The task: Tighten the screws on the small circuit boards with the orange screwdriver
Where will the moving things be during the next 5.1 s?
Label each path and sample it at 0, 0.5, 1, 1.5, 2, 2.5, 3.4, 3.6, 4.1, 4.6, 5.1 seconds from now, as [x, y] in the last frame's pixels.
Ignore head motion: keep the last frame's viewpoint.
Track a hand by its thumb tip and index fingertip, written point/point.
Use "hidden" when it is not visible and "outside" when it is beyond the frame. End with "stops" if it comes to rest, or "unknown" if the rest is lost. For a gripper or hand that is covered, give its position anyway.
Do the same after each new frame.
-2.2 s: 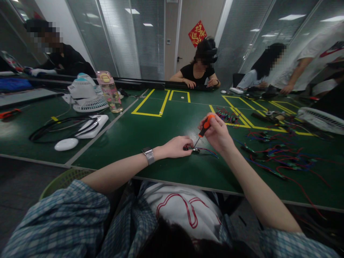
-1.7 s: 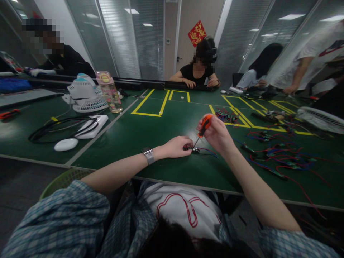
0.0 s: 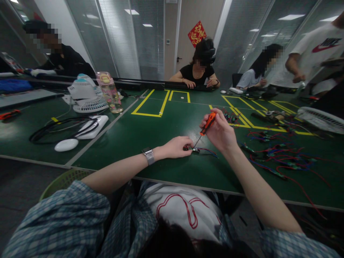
right hand: [215, 113]/[213, 112] [212, 117]/[212, 114] [215, 116]/[211, 116] [214, 117]/[211, 115] [216, 114]/[212, 116] [214, 115]/[210, 111] [214, 113]/[210, 111] [214, 113]/[210, 112] [207, 120]/[211, 114] [212, 115]/[209, 112] [209, 120]/[213, 114]

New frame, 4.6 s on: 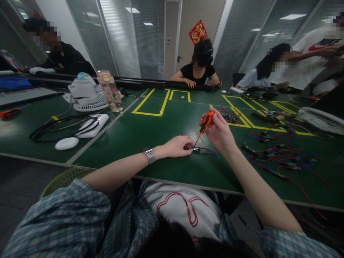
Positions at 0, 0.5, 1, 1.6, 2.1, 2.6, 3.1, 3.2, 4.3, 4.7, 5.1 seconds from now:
right hand: [212, 115]/[210, 111] [209, 120]/[214, 114] [209, 118]/[207, 113] [217, 116]/[215, 116] [216, 114]/[211, 113] [218, 116]/[215, 116] [219, 113]/[213, 114] [219, 112]/[213, 114] [216, 114]/[213, 114] [217, 114]/[213, 114] [217, 117]/[213, 118]

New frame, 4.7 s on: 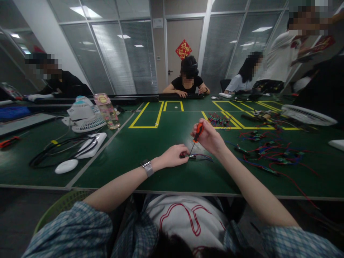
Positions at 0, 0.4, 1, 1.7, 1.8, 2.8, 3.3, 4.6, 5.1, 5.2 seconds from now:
right hand: [203, 122]/[201, 123] [203, 126]/[200, 126] [201, 126]/[198, 125] [200, 125]/[195, 120] [200, 125]/[195, 118] [203, 123]/[201, 123] stops

